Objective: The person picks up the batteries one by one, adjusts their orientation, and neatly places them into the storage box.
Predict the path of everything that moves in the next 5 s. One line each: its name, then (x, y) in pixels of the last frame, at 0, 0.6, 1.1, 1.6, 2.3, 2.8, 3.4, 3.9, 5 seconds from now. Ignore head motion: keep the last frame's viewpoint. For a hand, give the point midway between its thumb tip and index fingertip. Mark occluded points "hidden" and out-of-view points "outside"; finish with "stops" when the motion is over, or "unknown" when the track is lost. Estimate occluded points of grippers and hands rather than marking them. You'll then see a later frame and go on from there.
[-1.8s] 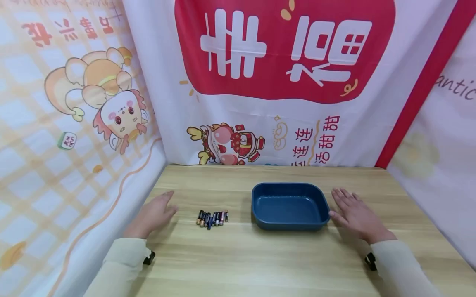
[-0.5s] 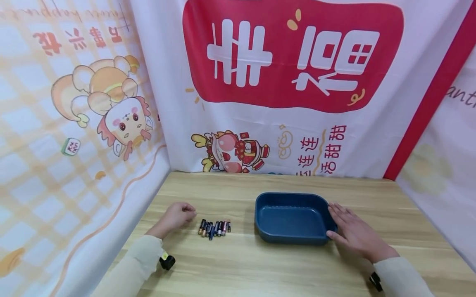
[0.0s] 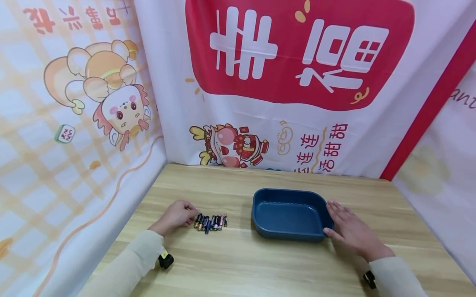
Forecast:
black and gold battery: (198, 220) (199, 222) (195, 221) (194, 219) (199, 210) (211, 199) (227, 195) (240, 194) (272, 197)
left hand: (195, 213) (198, 216) (194, 216) (194, 214) (197, 205) (208, 195) (224, 190) (237, 190) (269, 191)

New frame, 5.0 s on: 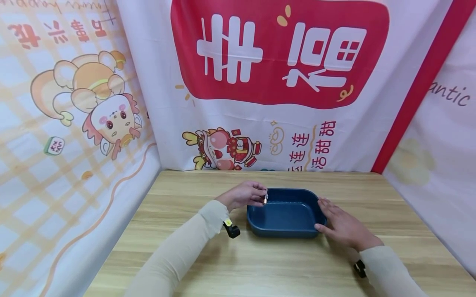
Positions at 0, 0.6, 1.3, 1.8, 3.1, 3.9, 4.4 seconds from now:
black and gold battery: (266, 196) (277, 197) (286, 205) (294, 210) (313, 217) stops
left hand: (263, 190) (274, 192) (284, 200) (291, 205) (307, 212) stops

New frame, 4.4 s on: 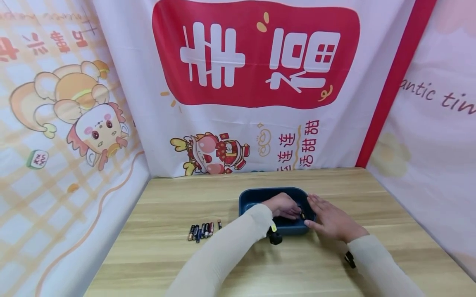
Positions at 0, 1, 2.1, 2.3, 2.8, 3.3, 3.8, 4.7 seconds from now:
left hand: (297, 209) (269, 198) (224, 208) (218, 211) (199, 212) (187, 221) (181, 225) (187, 227)

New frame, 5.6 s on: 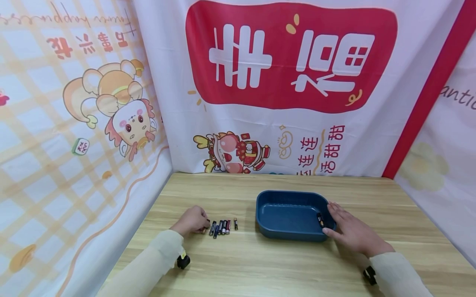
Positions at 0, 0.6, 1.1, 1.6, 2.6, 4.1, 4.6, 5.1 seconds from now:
black and gold battery: (205, 227) (205, 225) (208, 220) (216, 215) (240, 205) (274, 205) (283, 206) (289, 207)
left hand: (204, 225) (205, 221) (207, 217) (214, 210) (238, 201) (270, 200) (280, 201) (286, 202)

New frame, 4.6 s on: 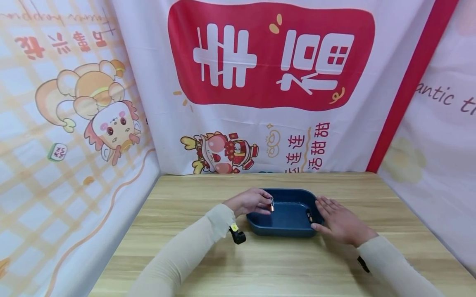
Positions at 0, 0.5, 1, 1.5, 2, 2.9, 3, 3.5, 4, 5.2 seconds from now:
black and gold battery: (272, 204) (278, 205) (285, 204) (292, 206) (298, 210) (307, 216) stops
left hand: (269, 199) (275, 200) (282, 199) (290, 201) (295, 205) (303, 211) (303, 211) (301, 210) (299, 210) (277, 207)

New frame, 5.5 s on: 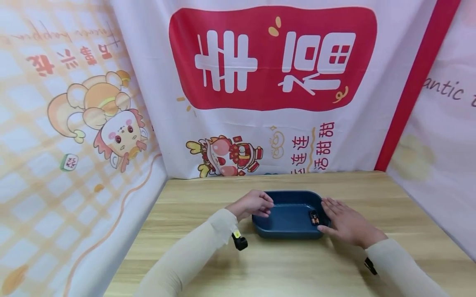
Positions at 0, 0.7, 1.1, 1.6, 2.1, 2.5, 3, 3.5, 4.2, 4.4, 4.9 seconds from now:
left hand: (269, 203) (244, 208) (227, 210) (215, 215) (206, 216) (199, 223) (199, 224) (205, 226) stops

